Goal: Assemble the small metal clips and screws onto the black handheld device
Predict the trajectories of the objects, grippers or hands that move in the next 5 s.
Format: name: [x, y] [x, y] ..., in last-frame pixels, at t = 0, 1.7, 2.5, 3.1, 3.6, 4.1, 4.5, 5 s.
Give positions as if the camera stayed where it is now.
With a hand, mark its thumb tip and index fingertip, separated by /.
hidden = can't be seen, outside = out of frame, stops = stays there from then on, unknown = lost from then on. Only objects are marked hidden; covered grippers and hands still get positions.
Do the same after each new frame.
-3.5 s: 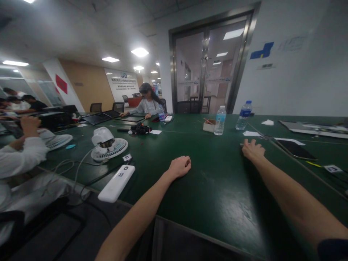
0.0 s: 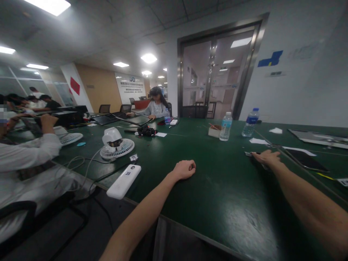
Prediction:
black handheld device with silver frame: hidden [263, 163] [260, 159] [258, 156] [261, 153] [266, 154] [271, 158] [270, 158]
right hand: [252, 150]/[270, 152] [256, 149]/[254, 147] unknown

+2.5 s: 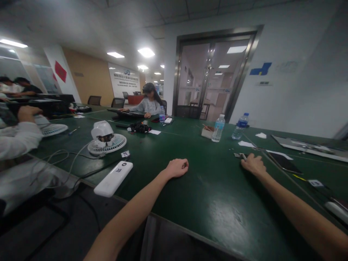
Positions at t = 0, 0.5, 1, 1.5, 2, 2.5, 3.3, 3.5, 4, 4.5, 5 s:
black handheld device with silver frame: [246, 160] [245, 158] [248, 155] [253, 156] [256, 160] [256, 160] [232, 167] [207, 173] [194, 186] stops
bunch of small metal clips and screws: [238, 154] [238, 154] [238, 154] [238, 154] [238, 154] [238, 154] [238, 154] [238, 154] [238, 154] [230, 153] [215, 166]
left hand: [188, 168]/[188, 168] [187, 168]/[188, 167] [187, 167]/[188, 167] [187, 167]/[187, 167] [187, 167]/[187, 167] [187, 167]/[187, 166] [190, 167]/[189, 164] [196, 169]/[195, 163] [196, 170]/[198, 171] stops

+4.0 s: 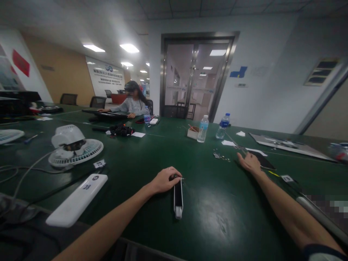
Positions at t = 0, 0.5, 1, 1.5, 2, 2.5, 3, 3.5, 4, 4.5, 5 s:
bunch of small metal clips and screws: [220, 156] [214, 156] [199, 172] [203, 177] [203, 177] [203, 177] [204, 179] [206, 181] stops
left hand: [180, 178]/[182, 178] [182, 179]/[184, 179] [181, 179]/[182, 178] [179, 179]/[181, 178] [181, 179]/[182, 179] [180, 180]/[182, 179] [180, 179]/[181, 177] [174, 176]/[174, 176] [172, 178]/[171, 179] [172, 177]/[171, 179] [175, 182]/[174, 184]
right hand: [238, 153]/[247, 154] [212, 152]/[213, 149] [199, 175]/[194, 164] [213, 159]/[215, 157] [204, 152]/[204, 146] [209, 165]/[201, 159] [218, 178]/[212, 178] [222, 180]/[221, 182] [224, 177]/[221, 175] [226, 181]/[224, 181] [206, 174]/[205, 176]

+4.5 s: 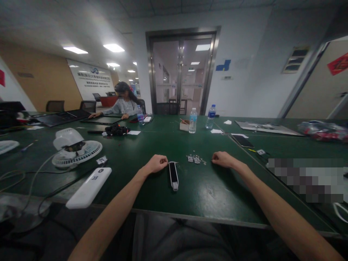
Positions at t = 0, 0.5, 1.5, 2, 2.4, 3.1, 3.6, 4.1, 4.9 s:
left hand: [167, 163]/[167, 165] [171, 166]/[170, 169] stops
right hand: [213, 161]/[212, 162] [196, 157]/[196, 159] [186, 167]/[185, 169] [184, 168]/[182, 167] [188, 160]/[186, 159] [201, 157]/[200, 156] [201, 159]/[202, 159] [183, 164]/[182, 164] [184, 163]/[180, 163]

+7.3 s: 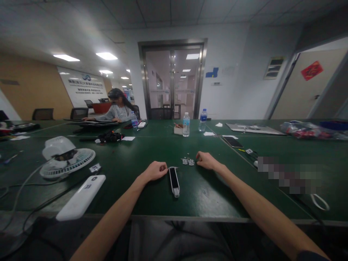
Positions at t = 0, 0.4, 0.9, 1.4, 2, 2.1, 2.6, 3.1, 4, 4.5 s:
right hand: [199, 162]/[197, 159] [179, 167]/[178, 165] [180, 169]/[177, 169] [178, 168]/[177, 167] [178, 170]/[177, 169] [178, 170]/[177, 169] [177, 170]/[177, 169] [194, 158]/[190, 157] [188, 161]/[183, 160] [191, 152]/[191, 153]

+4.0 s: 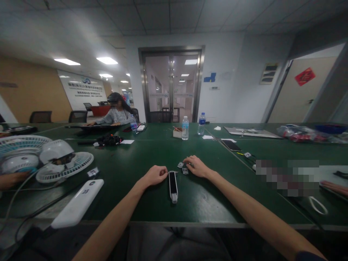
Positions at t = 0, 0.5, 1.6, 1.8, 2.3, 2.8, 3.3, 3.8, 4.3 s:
bunch of small metal clips and screws: [184, 168] [185, 163] [192, 161] stops
right hand: [187, 165]/[183, 164] [191, 156]/[190, 157] [200, 157]/[200, 157] [194, 160]/[192, 159] [183, 169]/[181, 170] [180, 172]/[178, 172] [178, 176]/[176, 172] [178, 174]/[177, 174] [192, 153]/[197, 165]

